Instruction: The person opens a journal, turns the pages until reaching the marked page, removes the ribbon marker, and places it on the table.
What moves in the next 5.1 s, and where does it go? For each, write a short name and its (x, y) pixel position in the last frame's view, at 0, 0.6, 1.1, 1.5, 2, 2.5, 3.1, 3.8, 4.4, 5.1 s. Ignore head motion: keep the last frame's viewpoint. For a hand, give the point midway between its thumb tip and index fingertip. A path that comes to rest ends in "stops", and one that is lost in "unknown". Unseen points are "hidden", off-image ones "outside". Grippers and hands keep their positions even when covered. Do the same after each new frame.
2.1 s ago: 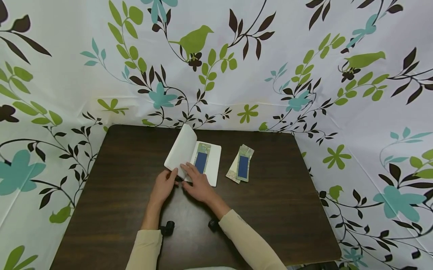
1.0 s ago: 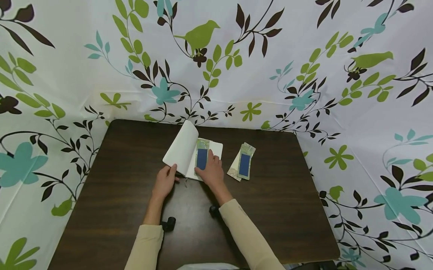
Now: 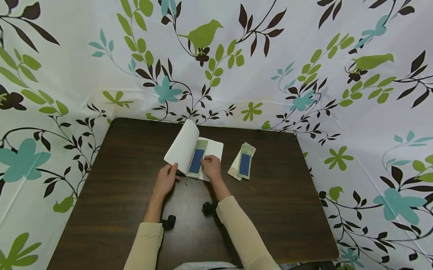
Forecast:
green bookmark with blue panel: (198, 159) (200, 159) (218, 155) (238, 158) (243, 162) stops
right hand: (199, 160) (202, 160) (222, 154) (243, 158) (251, 161) (217, 164) (199, 179) (210, 171) (193, 165) (182, 173)

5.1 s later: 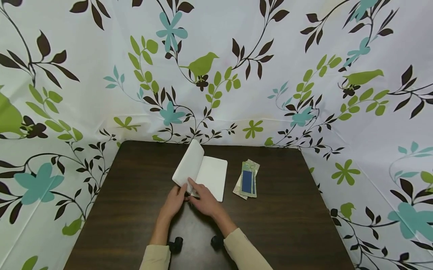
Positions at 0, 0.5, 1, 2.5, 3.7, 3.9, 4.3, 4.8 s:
right hand: (185, 190) (199, 194) (207, 195) (190, 189) (199, 194) (205, 194) (206, 194) (214, 184)

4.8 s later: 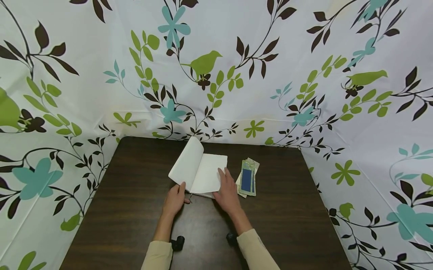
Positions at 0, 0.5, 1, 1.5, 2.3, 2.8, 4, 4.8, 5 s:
right hand: (214, 182) (205, 176) (187, 185) (185, 187) (204, 192) (207, 191) (186, 187) (193, 193) (197, 193)

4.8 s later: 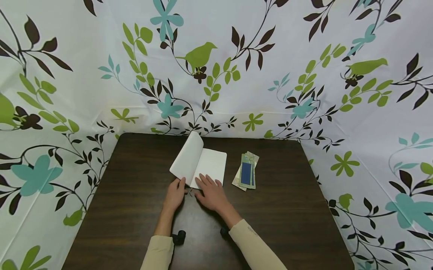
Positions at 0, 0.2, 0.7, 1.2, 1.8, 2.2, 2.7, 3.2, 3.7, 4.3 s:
right hand: (193, 187) (197, 187) (203, 188) (207, 185) (207, 185) (207, 187) (207, 187) (211, 186) (212, 170) (185, 180)

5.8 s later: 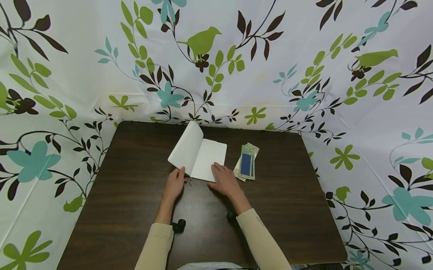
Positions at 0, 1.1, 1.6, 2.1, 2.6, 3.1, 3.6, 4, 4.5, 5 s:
right hand: (207, 176) (210, 174) (218, 161) (198, 165) (186, 168) (185, 169) (202, 159) (210, 156) stops

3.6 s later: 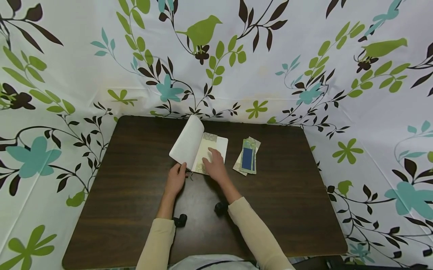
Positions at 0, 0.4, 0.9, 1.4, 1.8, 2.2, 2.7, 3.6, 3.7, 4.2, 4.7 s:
cream bookmark with patterned ends: (206, 152) (205, 153) (204, 153) (203, 153) (202, 151) (202, 151) (214, 148) (243, 154) stops
right hand: (203, 154) (211, 151) (210, 149) (212, 148) (206, 148) (205, 151) (221, 147) (250, 154) stops

